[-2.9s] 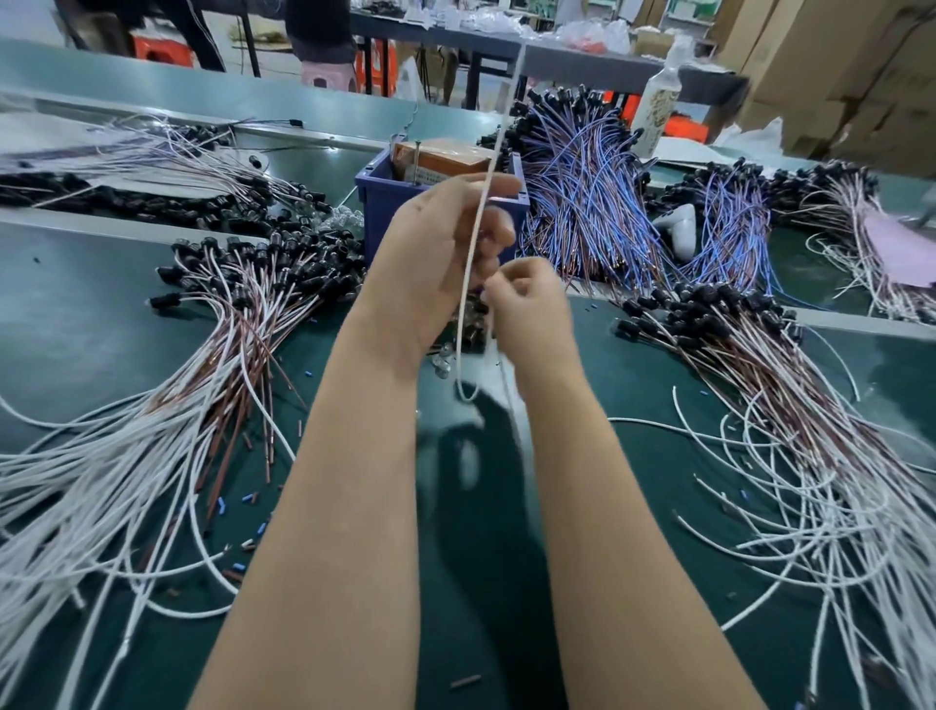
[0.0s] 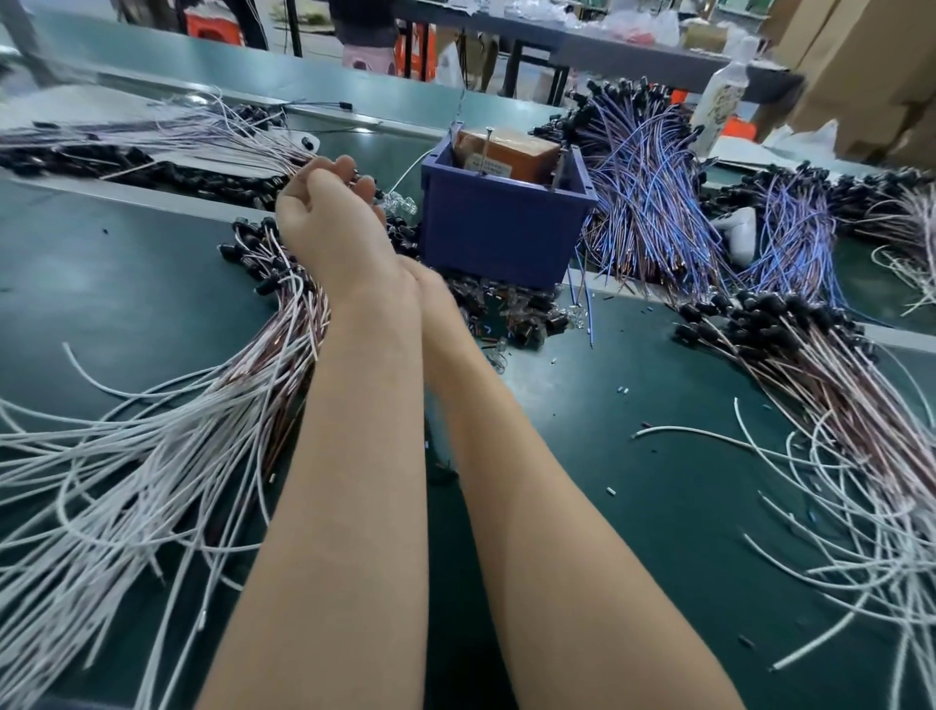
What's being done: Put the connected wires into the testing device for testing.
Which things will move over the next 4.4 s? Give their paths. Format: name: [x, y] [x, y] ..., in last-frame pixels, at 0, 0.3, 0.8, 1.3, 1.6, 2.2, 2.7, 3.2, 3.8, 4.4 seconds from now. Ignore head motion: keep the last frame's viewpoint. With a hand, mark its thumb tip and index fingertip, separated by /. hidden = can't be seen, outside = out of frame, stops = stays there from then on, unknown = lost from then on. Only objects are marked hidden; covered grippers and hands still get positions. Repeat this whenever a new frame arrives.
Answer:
white and brown wire pair with black bulb socket: hidden [430, 232] [541, 221] [607, 290] [659, 267] [603, 299] [585, 352] [558, 322] [528, 365] [506, 338]
left hand: [338, 199]/[336, 168] [387, 193]/[401, 182] [544, 226]/[552, 233] [633, 231]/[659, 224] [656, 284]/[684, 282] [527, 180]/[560, 191] [567, 233]/[574, 293] [573, 247]/[572, 282] [512, 204]/[508, 209] [493, 191]/[494, 188]
right hand: [367, 273]/[360, 288] [500, 202]/[501, 207] [645, 204]/[616, 249] [573, 275]/[565, 326] [620, 241]/[611, 235] [590, 283]/[567, 284] [599, 229]/[574, 224] [574, 242]/[547, 239] [580, 244]/[551, 255] [587, 230]/[559, 222]

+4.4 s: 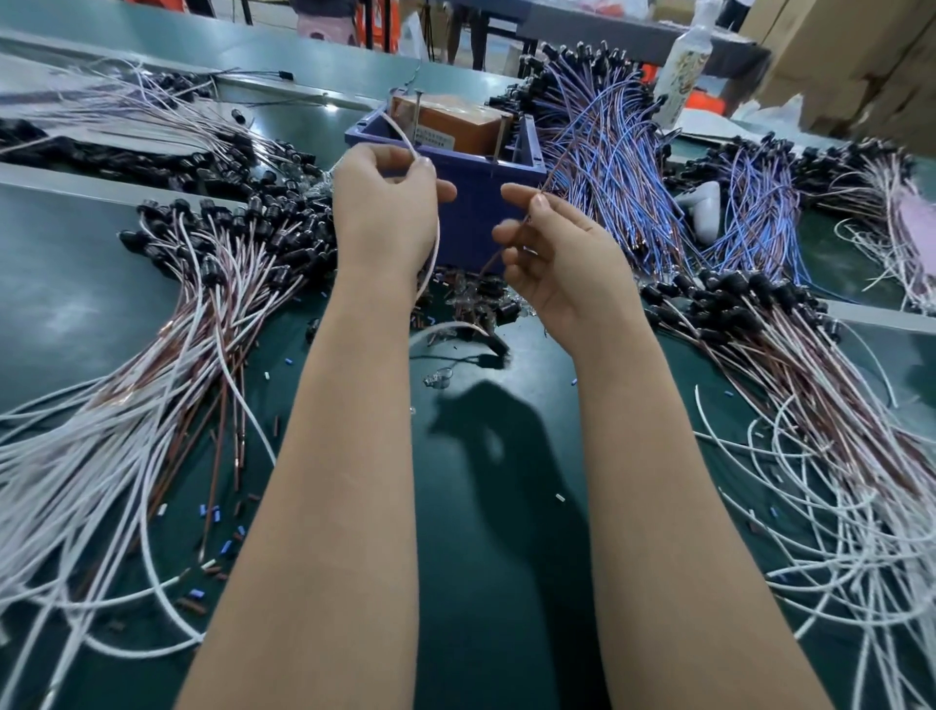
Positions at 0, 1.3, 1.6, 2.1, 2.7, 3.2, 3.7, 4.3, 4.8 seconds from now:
white and brown wire pair with black bulb socket: [446, 328] [434, 314] [440, 335] [441, 344] [444, 348] [445, 348] [451, 342] [456, 348] [467, 347]
left hand: [421, 159]/[421, 156] [418, 189]/[430, 191] [419, 190]/[434, 190] [430, 194]/[443, 193] [440, 199]/[457, 199] [443, 201]/[458, 201] [486, 211]/[502, 241] [529, 248]/[518, 285] [525, 271]/[520, 303]
right hand: [530, 203]/[498, 194] [503, 171]/[468, 177] [558, 247]/[544, 251] [519, 223]/[529, 201] [517, 230]/[510, 203] [529, 240]/[523, 210] [473, 267]/[464, 276] [516, 230]/[508, 256] [579, 220]/[542, 252]

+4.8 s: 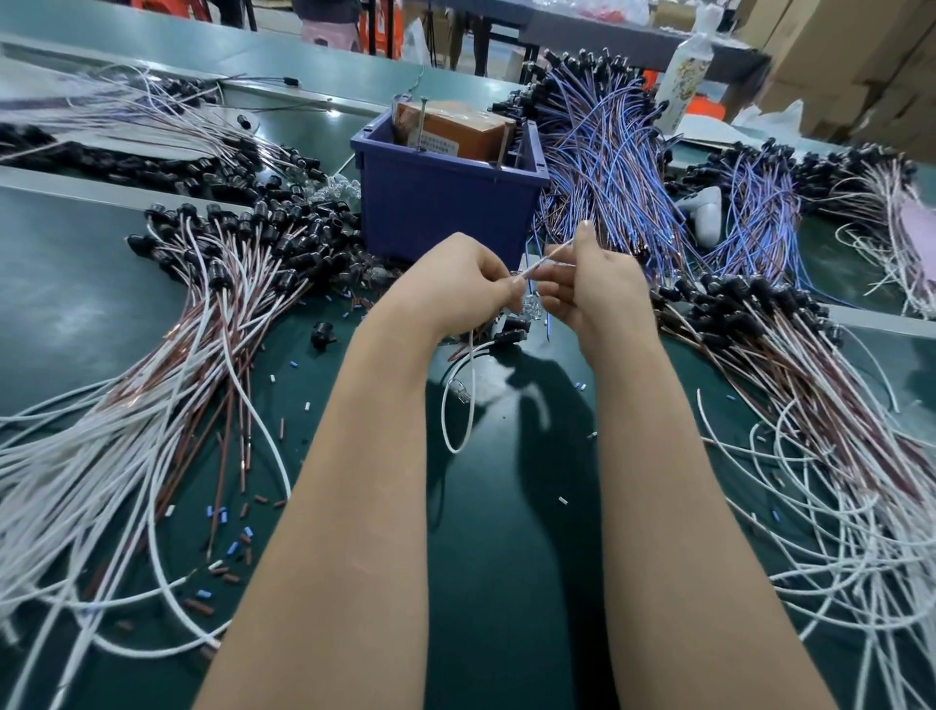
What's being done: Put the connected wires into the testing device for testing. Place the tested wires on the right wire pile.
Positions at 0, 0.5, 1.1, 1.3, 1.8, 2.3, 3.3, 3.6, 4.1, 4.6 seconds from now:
white and brown wire pair with black bulb socket: [471, 351] [467, 349] [485, 322] [507, 327] stops
left hand: [529, 277]/[524, 309] [507, 253]/[510, 287] [413, 194]/[441, 214] [416, 197]/[447, 211] [458, 198]/[490, 212] [416, 217]/[440, 234] [408, 228]/[435, 244] [411, 225]/[436, 224] [409, 227]/[436, 237] [407, 230]/[438, 243]
right hand: [582, 227]/[545, 258] [592, 239]/[562, 264] [478, 285]/[475, 295] [494, 278]/[490, 297] [455, 256]/[439, 265] [524, 230]/[527, 205] [525, 235]/[523, 196] [526, 236]/[524, 197] [521, 233]/[515, 195] [521, 234]/[515, 194]

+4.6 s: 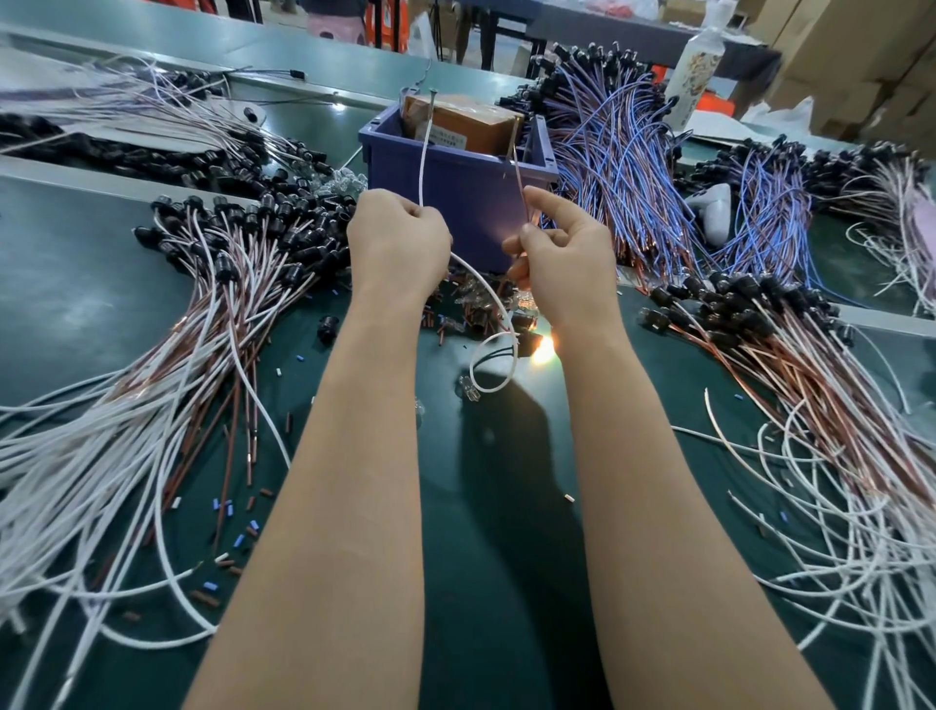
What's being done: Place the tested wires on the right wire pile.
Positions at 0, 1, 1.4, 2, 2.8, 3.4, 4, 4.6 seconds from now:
white and brown wire pair with black bulb socket: [509, 328] [445, 235] outside [874, 436] hidden hidden hidden hidden
white and brown wire pair with black bulb socket: hidden hidden hidden hidden hidden hidden [526, 172] [526, 224]
left hand: [416, 225]/[446, 238] [594, 182]/[585, 207] unknown
right hand: [530, 230]/[524, 190] [624, 159]/[629, 164] outside/[916, 223] [899, 444]/[890, 447] [395, 296]/[388, 318] [305, 276]/[316, 275] [645, 230]/[651, 228] [520, 193]/[501, 222]

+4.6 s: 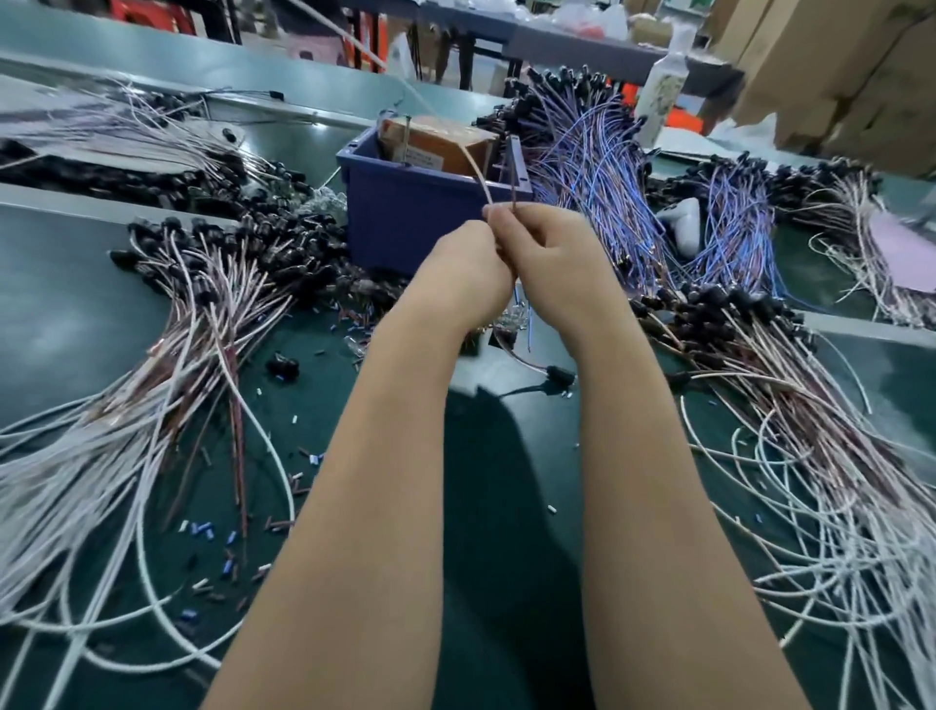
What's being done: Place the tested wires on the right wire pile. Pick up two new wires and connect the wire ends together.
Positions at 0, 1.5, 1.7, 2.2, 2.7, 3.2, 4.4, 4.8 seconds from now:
white and brown wire pair with black bulb socket: [500, 242] [445, 378] [430, 338] [410, 338] [425, 333] [426, 332] [437, 313] [474, 297]
left hand: [495, 251]/[501, 267] [443, 188]/[467, 204] [456, 178]/[480, 190] [377, 216]/[405, 228] [419, 200]/[445, 220] [418, 206]/[445, 229] [460, 232]/[481, 257] [492, 262]/[505, 285]
right hand: [492, 212]/[475, 240] [577, 143]/[526, 157] [548, 167]/[513, 171] [535, 253]/[516, 259] [522, 227]/[524, 229] [514, 240]/[519, 217] [475, 254]/[469, 283] [520, 235]/[510, 249]

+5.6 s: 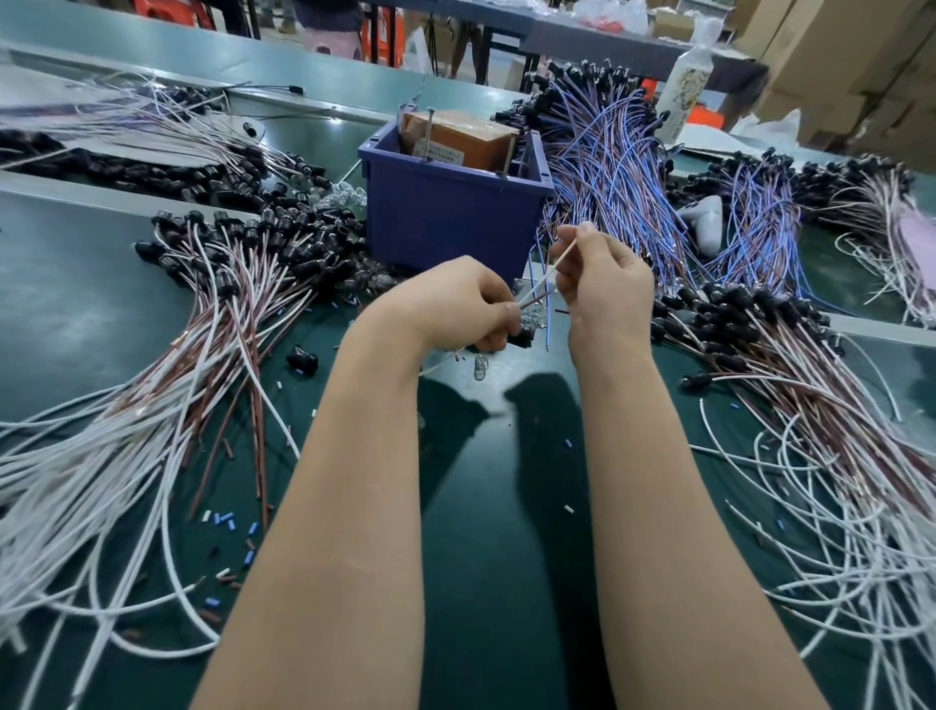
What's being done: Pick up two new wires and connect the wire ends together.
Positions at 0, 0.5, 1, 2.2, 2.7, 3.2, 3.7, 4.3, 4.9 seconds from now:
white and brown wire pair with black bulb socket: [518, 303] [458, 304] [457, 310] [460, 345] [460, 347] [461, 346] [460, 345] [450, 379] [509, 288]
left hand: [514, 306]/[516, 333] [486, 231]/[506, 252] [454, 214]/[472, 231] [428, 198]/[439, 230] [437, 210]/[451, 236] [442, 207]/[459, 231] [436, 225]/[447, 250] [414, 307]/[403, 286] [528, 203]/[535, 232]
right hand: [580, 229]/[554, 233] [512, 254]/[488, 261] [461, 265]/[446, 283] [515, 249]/[514, 211] [513, 254]/[510, 214] [513, 253]/[511, 210] [516, 261]/[493, 265] [462, 319]/[473, 312] [517, 233]/[512, 233]

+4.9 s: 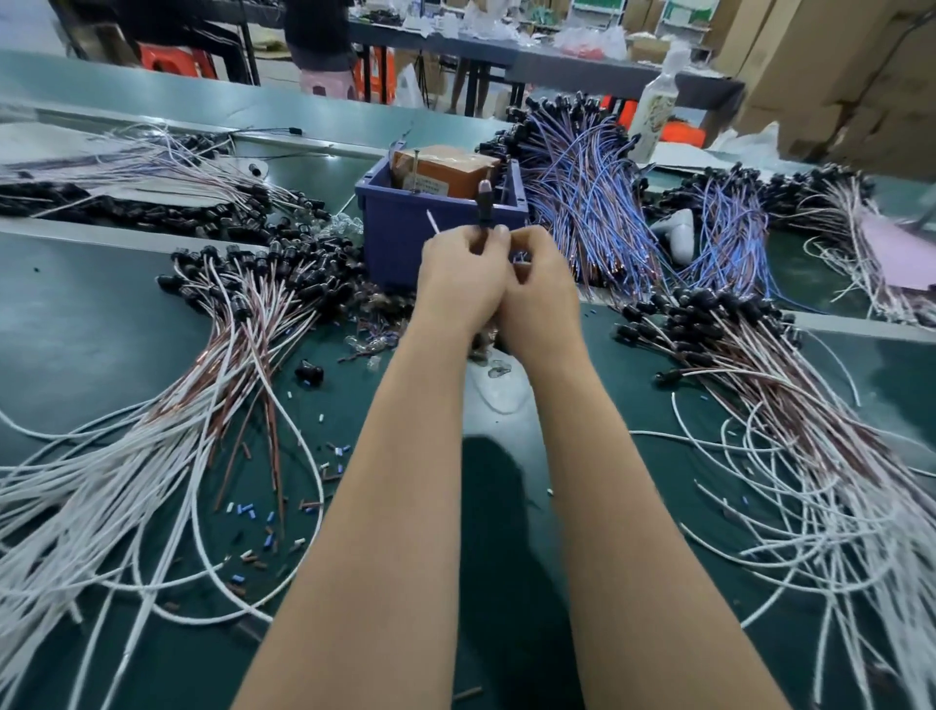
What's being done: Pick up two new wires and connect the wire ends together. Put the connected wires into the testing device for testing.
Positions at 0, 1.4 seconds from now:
white and brown wire pair with black bulb socket: [490, 300] [742, 389]
left hand: [502, 226]/[511, 250] [645, 255]/[662, 244]
right hand: [494, 252]/[489, 252] [680, 321]/[672, 315]

